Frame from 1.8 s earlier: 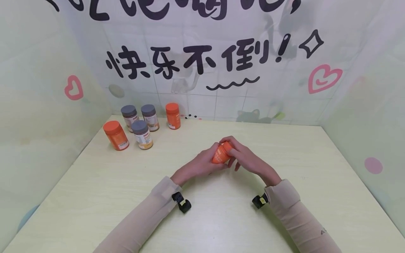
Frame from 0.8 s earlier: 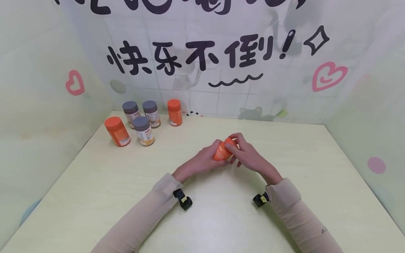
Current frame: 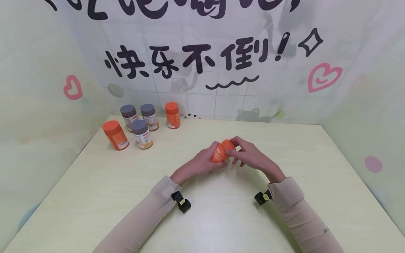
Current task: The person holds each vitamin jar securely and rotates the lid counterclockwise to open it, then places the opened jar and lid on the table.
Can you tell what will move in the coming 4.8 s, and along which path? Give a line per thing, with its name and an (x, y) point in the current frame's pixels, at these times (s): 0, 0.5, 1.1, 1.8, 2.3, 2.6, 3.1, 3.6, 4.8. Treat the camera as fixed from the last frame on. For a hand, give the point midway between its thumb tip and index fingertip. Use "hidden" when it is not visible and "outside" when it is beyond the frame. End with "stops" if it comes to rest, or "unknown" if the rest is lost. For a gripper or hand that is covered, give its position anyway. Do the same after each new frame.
orange vitamin jar: (220, 154) (221, 156) (222, 156) (225, 154) (231, 154) (237, 147) (261, 134) (274, 132) (275, 133)
orange jar lid: (228, 145) (229, 145) (230, 146) (263, 135) (287, 142) (285, 144) (284, 142) (284, 142) hidden
left hand: (220, 157) (221, 158) (221, 158) (221, 158) (222, 158) (226, 150) (251, 135) (264, 133) (171, 124)
right hand: (221, 148) (219, 146) (221, 149) (254, 135) (280, 139) (279, 141) (280, 141) (280, 141) (252, 138)

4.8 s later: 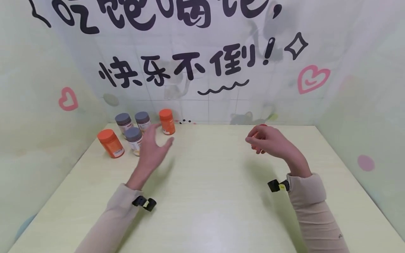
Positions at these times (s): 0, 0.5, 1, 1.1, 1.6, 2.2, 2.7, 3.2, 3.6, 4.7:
white-labeled vitamin jar with gray lid: (134, 141) (134, 141) (136, 141) (136, 141) (147, 141) (175, 148) (208, 155) (221, 164) stops
left hand: (164, 130) (129, 129) (133, 137) (134, 137) (144, 137) (174, 146) (206, 156) (219, 166) stops
right hand: (242, 141) (231, 151) (229, 154) (229, 154) (229, 155) (226, 154) (221, 150) (218, 160) stops

